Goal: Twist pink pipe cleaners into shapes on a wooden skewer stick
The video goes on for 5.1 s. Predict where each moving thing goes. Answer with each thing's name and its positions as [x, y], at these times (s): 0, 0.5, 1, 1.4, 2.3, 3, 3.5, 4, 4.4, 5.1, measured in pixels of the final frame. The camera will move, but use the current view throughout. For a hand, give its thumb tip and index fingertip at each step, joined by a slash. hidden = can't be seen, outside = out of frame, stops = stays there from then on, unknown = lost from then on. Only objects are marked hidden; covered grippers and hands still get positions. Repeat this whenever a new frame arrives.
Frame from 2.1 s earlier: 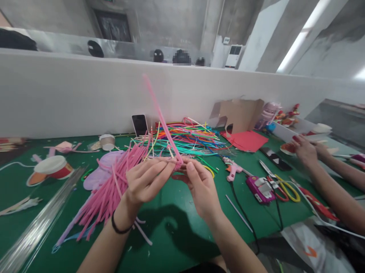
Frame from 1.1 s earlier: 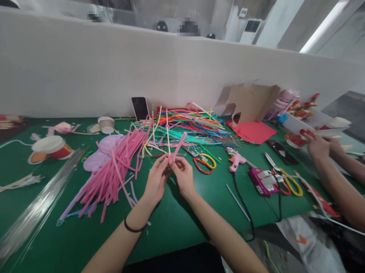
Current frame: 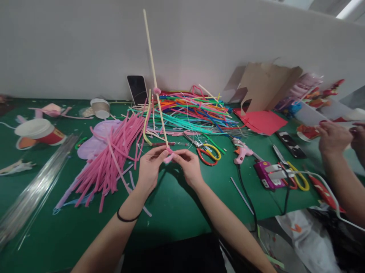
wooden skewer with pink knots: [157, 91] [159, 91] [161, 100] [162, 100] [174, 116] stops
pink pipe cleaner: [168, 158] [158, 139] [158, 126] [157, 123] [166, 125] [163, 123] [160, 124] [162, 122] stops
scissors with red and yellow handles: [205, 151] [205, 151] [205, 151] [202, 148] [213, 157] [183, 162] [183, 156] [179, 156] [183, 158] [179, 157]
left hand: [170, 153]/[167, 147] [170, 153]/[169, 149] [169, 152]/[167, 147] [164, 149]/[164, 145] [154, 146]/[137, 131] [149, 148]/[151, 141] [149, 147]/[148, 137] [151, 148]/[146, 135] [147, 145]/[133, 130] [152, 149]/[138, 131]
right hand: [172, 155]/[173, 154] [174, 155]/[175, 154] [173, 155]/[173, 153] [204, 156]/[209, 152] [197, 161]/[201, 157] [180, 178]/[189, 167] [179, 165]/[189, 158] [172, 171]/[186, 157] [176, 172]/[188, 157] [174, 171]/[185, 154]

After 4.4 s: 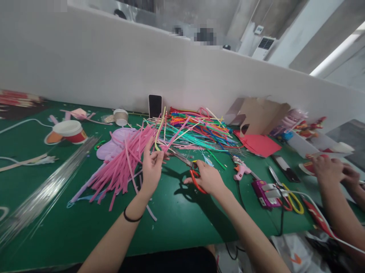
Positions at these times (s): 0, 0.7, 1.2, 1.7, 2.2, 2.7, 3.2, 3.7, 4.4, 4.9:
pink pipe cleaner: [178, 133] [179, 133] [177, 129] [182, 129] [178, 129] [181, 133] [194, 145] stops
scissors with red and yellow handles: [191, 166] [188, 165] [190, 164] [191, 165] [189, 165] [189, 167] [205, 169] [211, 176] stops
left hand: [165, 152]/[154, 138] [168, 155]/[159, 139] [168, 155]/[157, 141] [168, 155]/[158, 142] [167, 154]/[157, 142] [170, 155]/[163, 145] [163, 151]/[161, 147] [168, 156]/[167, 154] [178, 166]/[179, 162] [182, 168]/[184, 165]
right hand: [184, 179]/[194, 167] [183, 177]/[192, 164] [188, 176]/[196, 163] [188, 172]/[198, 167] [187, 169]/[197, 167] [194, 167]/[195, 168] [201, 171]/[211, 176] [188, 172]/[187, 169] [183, 164]/[181, 167] [185, 165]/[187, 169]

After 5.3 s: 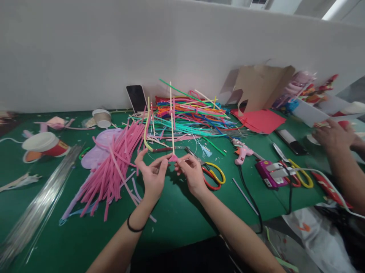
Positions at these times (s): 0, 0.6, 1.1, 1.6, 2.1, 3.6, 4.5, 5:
wooden skewer with pink knots: [172, 112] [174, 121] [174, 121] [185, 111] [191, 112] [158, 114] [163, 110] [164, 98]
pink pipe cleaner: [182, 138] [182, 138] [182, 138] [182, 138] [182, 138] [182, 138] [197, 124] [193, 141]
left hand: [168, 161]/[152, 151] [171, 160]/[171, 164] [170, 158]/[171, 162] [170, 159]/[170, 159] [172, 160]/[172, 159] [151, 151]/[151, 152] [164, 153]/[164, 151] [163, 153]/[160, 149]
right hand: [179, 160]/[179, 163] [176, 159]/[175, 162] [174, 160]/[175, 163] [171, 163]/[170, 164] [171, 163]/[171, 166] [179, 151]/[175, 144] [193, 134]/[196, 126] [216, 141]/[205, 141]

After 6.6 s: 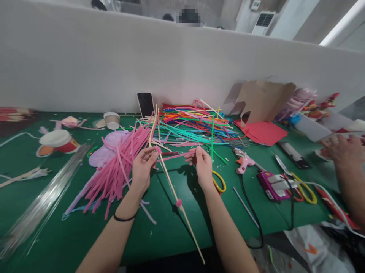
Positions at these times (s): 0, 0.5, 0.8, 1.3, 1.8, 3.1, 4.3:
wooden skewer with pink knots: [179, 203] [168, 213] [168, 213] [167, 212] [163, 212] [172, 204] [172, 212]
pink pipe cleaner: [176, 156] [177, 156] [172, 158] [170, 160] [166, 164] [171, 154] [170, 155]
left hand: [159, 154]/[155, 150] [161, 162]/[165, 153] [166, 158]/[168, 157] [167, 157]/[169, 158] [165, 157]/[165, 159] [164, 157]/[163, 153] [159, 156]/[162, 158]
right hand: [199, 147]/[190, 152] [191, 150]/[188, 153] [179, 158]/[177, 158] [173, 163]/[167, 159] [172, 169]/[166, 164] [167, 163]/[166, 170] [208, 148]/[206, 146]

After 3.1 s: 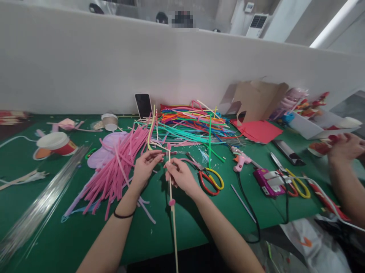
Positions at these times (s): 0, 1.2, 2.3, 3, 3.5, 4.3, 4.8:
wooden skewer with pink knots: [172, 202] [171, 210] [171, 210] [181, 214] [175, 219] stops
pink pipe cleaner: [170, 153] [168, 154] [173, 166] [174, 171] [175, 173] [181, 172] [179, 175]
left hand: [163, 156]/[162, 153] [158, 156]/[161, 158] [167, 167]/[167, 169] [166, 166]/[168, 167] [168, 166]/[168, 166] [169, 168]/[169, 163] [168, 166]/[168, 167]
right hand: [166, 163]/[165, 169] [205, 147]/[204, 145] [182, 166]/[180, 166] [178, 165]/[173, 166] [178, 168]/[172, 168] [179, 168]/[179, 170] [177, 171]/[177, 171]

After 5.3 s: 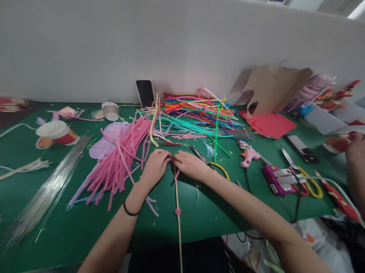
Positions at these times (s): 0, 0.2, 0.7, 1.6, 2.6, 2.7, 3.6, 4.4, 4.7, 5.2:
wooden skewer with pink knots: [178, 212] [177, 212] [177, 211] [177, 211] [177, 215] [177, 215] [178, 212] [180, 210] [200, 199] [197, 197]
pink pipe cleaner: [176, 171] [176, 171] [183, 164] [177, 174] [176, 164] [177, 163] [175, 159] [177, 161] [175, 160] [176, 156]
left hand: [169, 158]/[172, 159] [169, 158]/[172, 158] [172, 162]/[173, 151] [172, 164]/[174, 165] [173, 162]/[175, 161] [173, 162]/[176, 160] [175, 160]/[176, 157] [169, 159]/[170, 163] [169, 159]/[169, 161] [170, 160]/[175, 157]
right hand: [177, 165]/[174, 165] [177, 164]/[174, 165] [180, 161]/[177, 162] [179, 170]/[175, 171] [178, 161]/[176, 163] [178, 160]/[175, 162] [176, 159]/[173, 159] [186, 160]/[186, 160] [184, 160]/[184, 161] [179, 160]/[180, 158]

